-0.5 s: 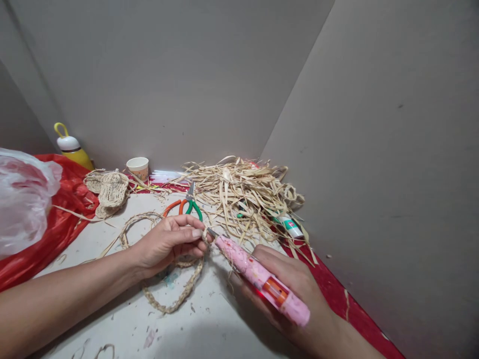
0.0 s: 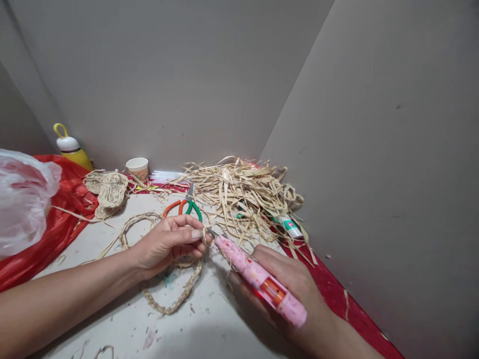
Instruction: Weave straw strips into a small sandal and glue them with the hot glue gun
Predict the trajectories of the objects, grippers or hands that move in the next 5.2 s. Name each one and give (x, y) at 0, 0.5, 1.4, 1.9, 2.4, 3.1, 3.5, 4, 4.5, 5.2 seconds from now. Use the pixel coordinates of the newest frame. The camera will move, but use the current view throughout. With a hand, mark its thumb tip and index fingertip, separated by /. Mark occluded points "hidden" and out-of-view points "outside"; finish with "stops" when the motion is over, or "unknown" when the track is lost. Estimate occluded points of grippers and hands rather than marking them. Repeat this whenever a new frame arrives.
pink hot glue gun: (255, 276) (255, 276) (257, 274) (258, 268) (258, 274) (254, 280) (256, 282) (266, 264) (264, 316) (264, 316)
braided straw cord: (190, 281) (190, 281) (192, 278) (191, 279) (191, 277) (192, 279) (192, 271) (155, 264) (90, 329) (133, 297)
left hand: (205, 233)/(202, 230) (207, 236)/(203, 232) (204, 235)/(200, 231) (204, 235)/(199, 231) (202, 234)/(199, 228) (201, 235)/(200, 227) (198, 224)/(196, 218) (161, 193)/(160, 185) (130, 238)/(118, 220) (164, 232)/(149, 222)
right hand: (239, 274)/(250, 289) (240, 272)/(249, 289) (244, 272)/(250, 287) (243, 266)/(243, 269) (241, 272)/(248, 288) (235, 276)/(251, 294) (243, 276)/(252, 293) (267, 273)/(274, 274) unknown

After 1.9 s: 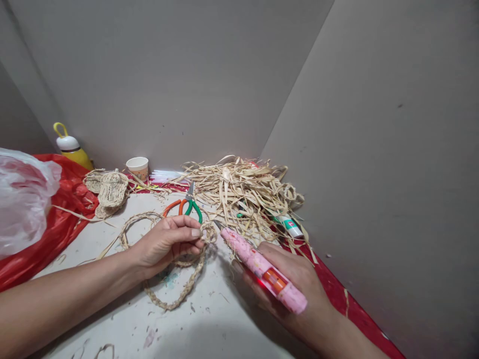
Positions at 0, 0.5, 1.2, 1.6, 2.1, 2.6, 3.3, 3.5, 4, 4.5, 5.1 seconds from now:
pink hot glue gun: (259, 266) (258, 272) (255, 278) (257, 280) (267, 263) (263, 333) stops
braided straw cord: (192, 277) (192, 275) (192, 277) (193, 269) (156, 261) (91, 324) (134, 293) (149, 285) (152, 282) (194, 248) (150, 298)
left hand: (205, 234)/(200, 229) (202, 232)/(199, 227) (201, 233)/(201, 226) (198, 222)/(196, 216) (161, 190)/(160, 183) (131, 233)/(118, 216) (164, 228)/(149, 218) (178, 227)/(161, 219) (178, 204)/(170, 213) (186, 259)/(201, 235) (197, 277)/(194, 236)
right hand: (244, 264)/(244, 267) (241, 270)/(249, 285) (236, 274)/(251, 292) (243, 274)/(253, 291) (267, 271)/(274, 272) unknown

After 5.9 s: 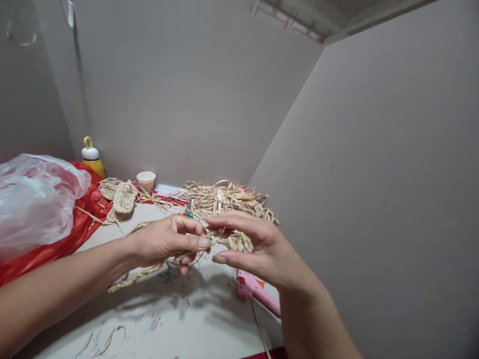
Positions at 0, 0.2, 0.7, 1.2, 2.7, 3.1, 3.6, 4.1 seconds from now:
braided straw cord: (168, 262) (174, 259) (173, 264) (167, 263) (174, 257) (182, 259) (184, 259) (176, 257)
left hand: (215, 245)/(202, 250) (212, 229)/(209, 246) (200, 262)/(207, 260) (207, 241)/(203, 235) (206, 234)/(197, 237) (207, 227)/(195, 244) (211, 243)/(208, 252) (206, 246)/(199, 261)
right hand: (215, 258)/(207, 226) (216, 248)/(210, 246) (223, 264)/(217, 262) (240, 208)/(240, 216) (205, 220)/(208, 223) (201, 218)/(206, 221) (221, 225)/(203, 212) (214, 227)/(209, 231)

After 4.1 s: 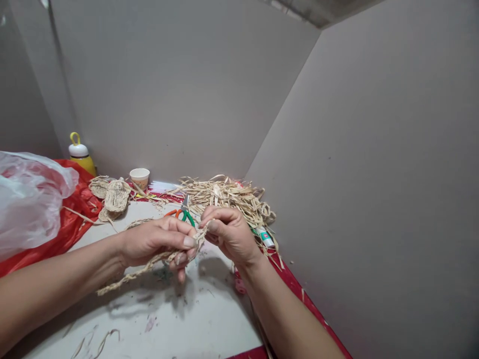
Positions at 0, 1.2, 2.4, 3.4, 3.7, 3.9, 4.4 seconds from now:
braided straw cord: (166, 257) (143, 273) (191, 279) (198, 254) (202, 247) stops
left hand: (198, 245)/(192, 260) (205, 239)/(197, 241) (207, 221)/(196, 215) (211, 219)/(203, 204) (208, 218)/(200, 194) (209, 222)/(206, 197) (211, 222)/(209, 209)
right hand: (207, 224)/(202, 228) (217, 216)/(207, 208) (239, 260)/(238, 261) (232, 231)/(243, 169) (219, 217)/(210, 224) (220, 214)/(215, 221) (213, 218)/(212, 222)

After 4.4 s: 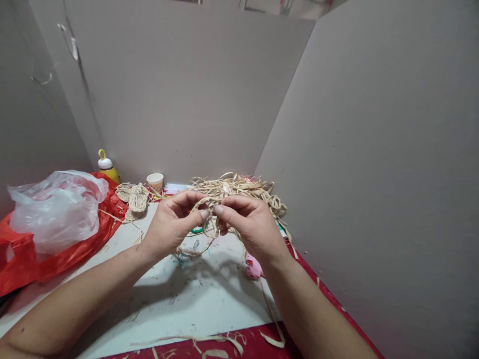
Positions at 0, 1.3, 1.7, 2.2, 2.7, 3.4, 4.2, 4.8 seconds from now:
braided straw cord: (208, 229) (208, 231) (211, 228) (219, 215) (211, 217) (190, 232) (205, 237) (210, 231)
left hand: (212, 210)/(210, 201) (216, 212)/(211, 217) (215, 207)/(216, 212) (224, 210)/(225, 192) (221, 214)/(220, 194) (212, 209)/(209, 208) (222, 224)/(216, 208) (220, 216)/(215, 197)
right hand: (213, 207)/(212, 211) (218, 219)/(222, 226) (219, 216)/(225, 222) (220, 200)/(218, 206) (240, 181)/(239, 189) (246, 187)/(236, 186) (213, 206)/(215, 215) (219, 200)/(225, 214)

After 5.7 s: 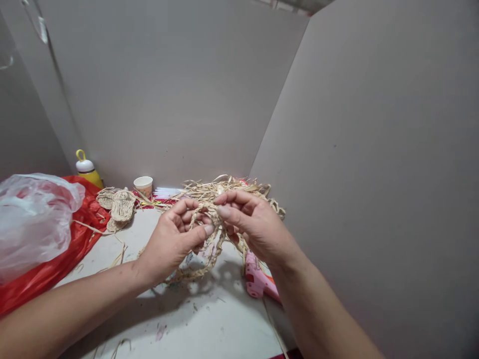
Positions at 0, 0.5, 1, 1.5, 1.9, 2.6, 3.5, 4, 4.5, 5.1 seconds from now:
braided straw cord: (210, 251) (211, 251) (210, 256) (203, 257) (200, 255) (198, 249) (200, 250) (194, 243) (188, 244) (188, 237)
left hand: (217, 225)/(205, 213) (217, 223)/(205, 213) (192, 198)/(199, 197) (206, 213)/(206, 209) (203, 211)/(198, 214) (198, 213)/(194, 232) (204, 207)/(194, 231) (196, 198)/(196, 219) (194, 199)/(198, 216) (201, 203)/(200, 224)
right hand: (215, 209)/(217, 207) (212, 211)/(219, 215) (216, 211)/(221, 219) (208, 220)/(211, 228) (206, 218)/(209, 227) (205, 219)/(209, 220) (205, 214)/(210, 220) (206, 212)/(221, 218) (244, 189)/(241, 206) (212, 211)/(210, 212)

